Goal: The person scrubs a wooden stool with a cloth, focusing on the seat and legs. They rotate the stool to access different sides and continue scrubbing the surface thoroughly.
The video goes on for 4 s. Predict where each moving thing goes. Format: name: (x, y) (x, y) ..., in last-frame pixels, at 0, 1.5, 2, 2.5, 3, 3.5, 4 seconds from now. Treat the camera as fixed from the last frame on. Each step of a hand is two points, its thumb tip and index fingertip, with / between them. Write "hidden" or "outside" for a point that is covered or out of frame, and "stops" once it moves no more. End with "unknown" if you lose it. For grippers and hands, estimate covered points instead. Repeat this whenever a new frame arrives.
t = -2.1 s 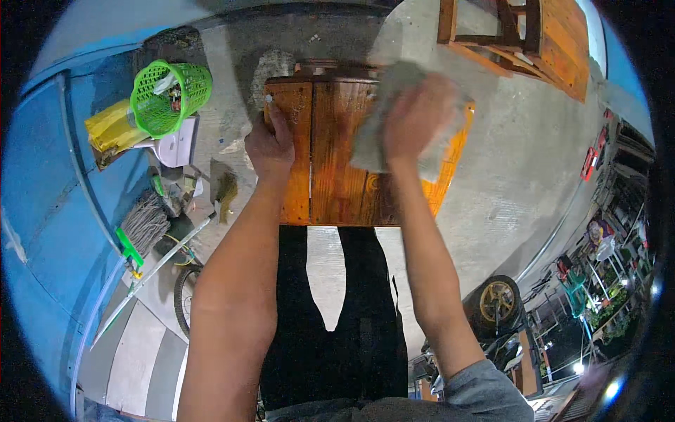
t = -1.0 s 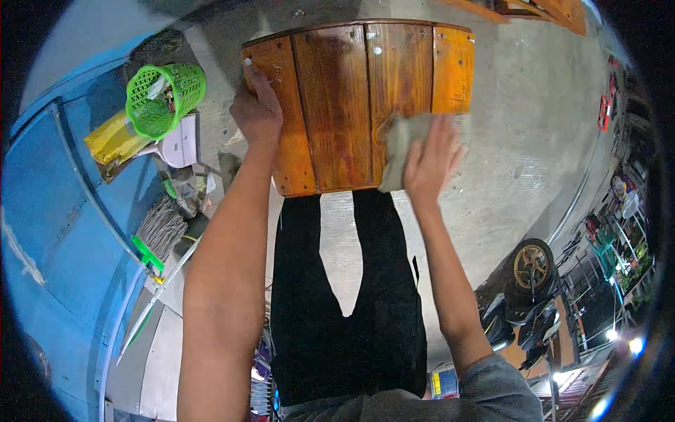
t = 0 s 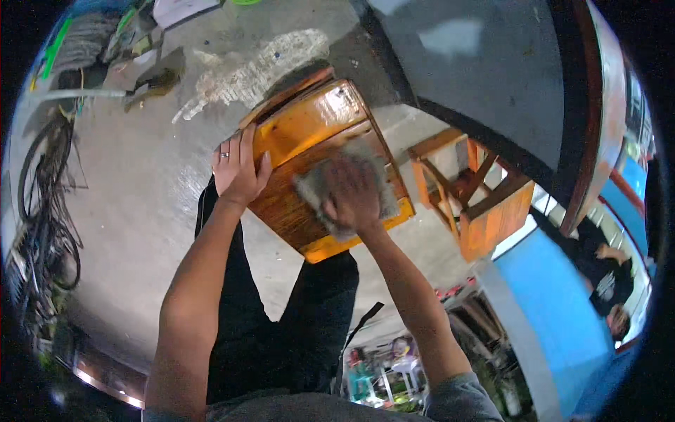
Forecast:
gray cleaning cloth: (346, 190) (345, 122) (350, 156) (360, 222) (317, 232) (299, 102) (408, 153)
left hand: (265, 156)/(251, 128) (319, 223)/(291, 222) (321, 257)/(314, 249) (316, 275)/(316, 245) (327, 263)/(328, 244) (350, 225)/(309, 253) (343, 231)/(307, 257)
right hand: (329, 194)/(336, 164) (339, 136)/(309, 123) (344, 167)/(322, 162) (356, 234)/(340, 236) (313, 250)/(307, 243) (257, 99)/(269, 81) (405, 149)/(412, 131)

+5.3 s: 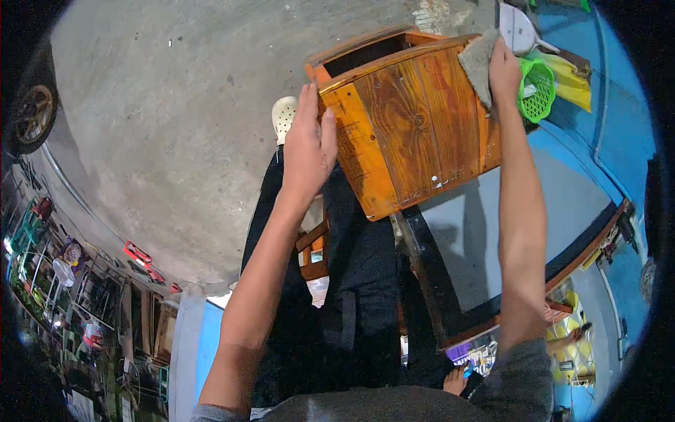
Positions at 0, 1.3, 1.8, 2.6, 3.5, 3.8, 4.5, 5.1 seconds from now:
gray cleaning cloth: (481, 65) (362, 151) (479, 91) (486, 138) (393, 185) (317, 230) (319, 298) (310, 304)
left hand: (331, 111)/(312, 87) (284, 118)/(276, 102) (315, 94)/(310, 82) (402, 120)/(358, 55) (376, 108)/(343, 28) (386, 83)/(363, 21) (334, 268)/(332, 248) (330, 263)/(327, 246)
right hand: (497, 41)/(494, 47) (333, 148)/(353, 123) (472, 61)/(490, 53) (480, 126)/(498, 116) (396, 188)/(417, 192) (329, 240)/(334, 236) (317, 295)/(333, 302) (305, 301)/(322, 305)

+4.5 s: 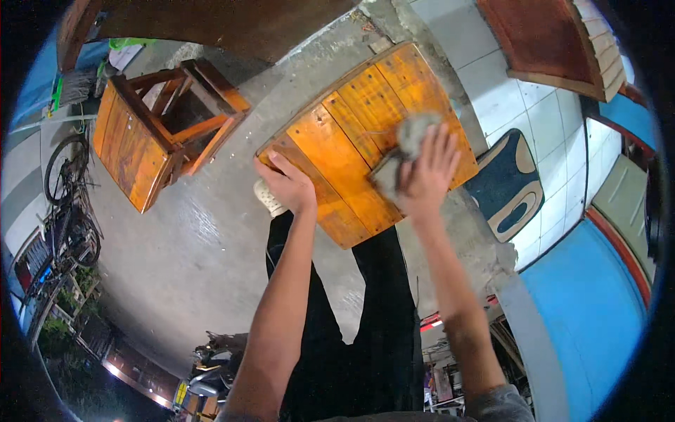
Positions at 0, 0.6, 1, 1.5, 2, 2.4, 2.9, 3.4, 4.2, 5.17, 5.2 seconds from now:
gray cleaning cloth: (408, 156) (434, 172) (365, 128) (205, 121) (172, 112) (201, 58) (241, 106) (421, 144) (408, 160) (431, 92) (424, 81)
wooden stool with white paint spots: (158, 132) (158, 132) (158, 132) (158, 132) (147, 127) (150, 77) (140, 93) (170, 92) stops
left hand: (277, 150)/(264, 150) (284, 151)/(268, 155) (288, 149)/(273, 148) (156, 197)/(141, 211) (145, 172)/(155, 180) (136, 125)/(145, 131) (154, 131)/(140, 144) (315, 116)/(298, 115) (317, 115)/(299, 112) (321, 109)/(303, 108) (321, 109)/(303, 108)
right hand: (405, 158)/(427, 126) (432, 179)/(437, 150) (355, 128)/(358, 96) (200, 110)/(212, 102) (149, 127)/(171, 91) (172, 70)/(190, 47) (250, 114)/(263, 75) (429, 173)/(434, 129) (426, 179)/(428, 161) (388, 97)/(395, 68) (386, 86)/(393, 58)

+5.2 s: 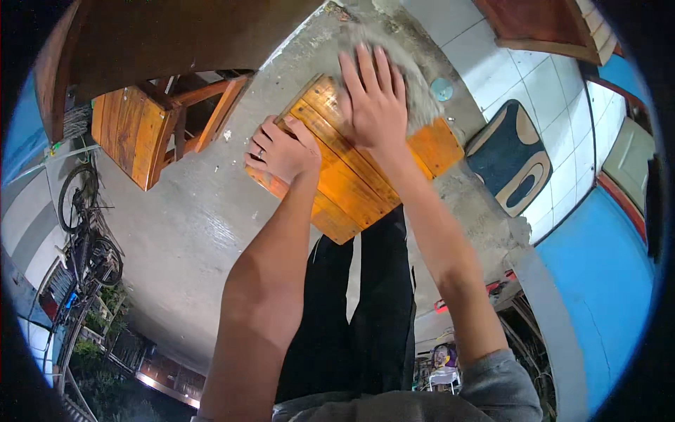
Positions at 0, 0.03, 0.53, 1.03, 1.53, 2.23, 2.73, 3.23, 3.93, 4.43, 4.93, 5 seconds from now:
gray cleaning cloth: (390, 79) (381, 69) (427, 124) (420, 119) (383, 72) (386, 71) (407, 120) (415, 143) (401, 116) (406, 153) (367, 144) (396, 155)
right hand: (348, 93)/(348, 63) (344, 83)/(344, 53) (420, 124)/(439, 112) (416, 97)/(420, 93) (366, 39)/(376, 46) (361, 50)/(369, 41) (383, 125)/(393, 97) (394, 145)/(409, 118) (375, 113)/(391, 84) (381, 158)/(396, 128) (344, 151)/(361, 119) (374, 162)/(397, 137)

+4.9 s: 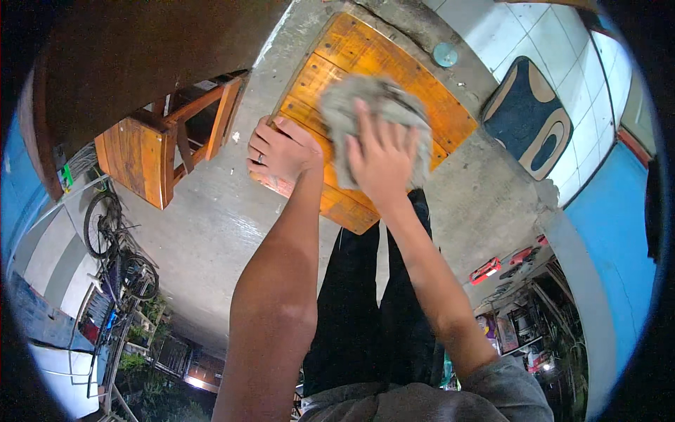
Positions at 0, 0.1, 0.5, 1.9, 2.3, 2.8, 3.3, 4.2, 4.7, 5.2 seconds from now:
gray cleaning cloth: (376, 129) (410, 137) hidden (346, 78) (434, 111) (412, 135) (362, 98) (387, 78) (317, 107) (341, 170)
left hand: (279, 117)/(267, 121) (278, 117)/(266, 122) (280, 115)/(267, 118) (286, 116)/(273, 118) (285, 116)/(272, 119) (283, 117)/(270, 119) (283, 116)/(270, 119) (408, 62)/(387, 25) (320, 88)/(291, 78) (369, 174)/(346, 146)
right hand: (352, 139)/(365, 102) (387, 146)/(407, 116) unknown

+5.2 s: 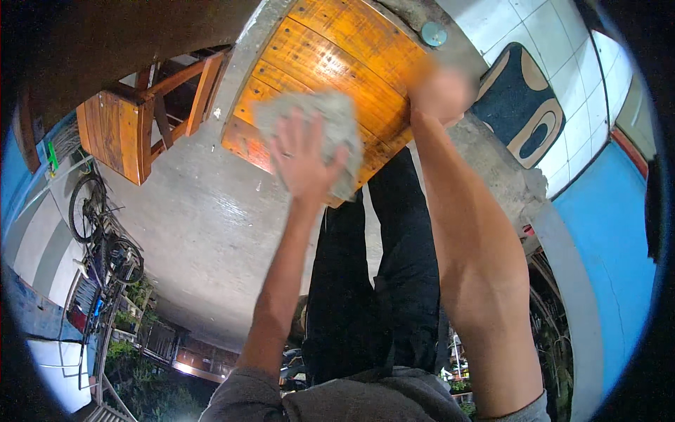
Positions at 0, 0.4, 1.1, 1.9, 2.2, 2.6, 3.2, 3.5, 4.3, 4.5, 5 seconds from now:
gray cleaning cloth: (311, 139) (365, 131) (347, 158) (330, 167) (259, 119) (323, 168) (315, 169) (317, 173) (310, 178) (231, 126) (315, 183)
left hand: (341, 144)/(317, 114) (388, 141)/(382, 109) (362, 172)/(352, 145) (366, 180)/(333, 155) (278, 109)/(229, 103) (350, 181)/(325, 161) (338, 169)/(303, 157) (355, 174)/(290, 163) (295, 168)/(283, 167) (215, 123)/(215, 121) (298, 169)/(287, 167)

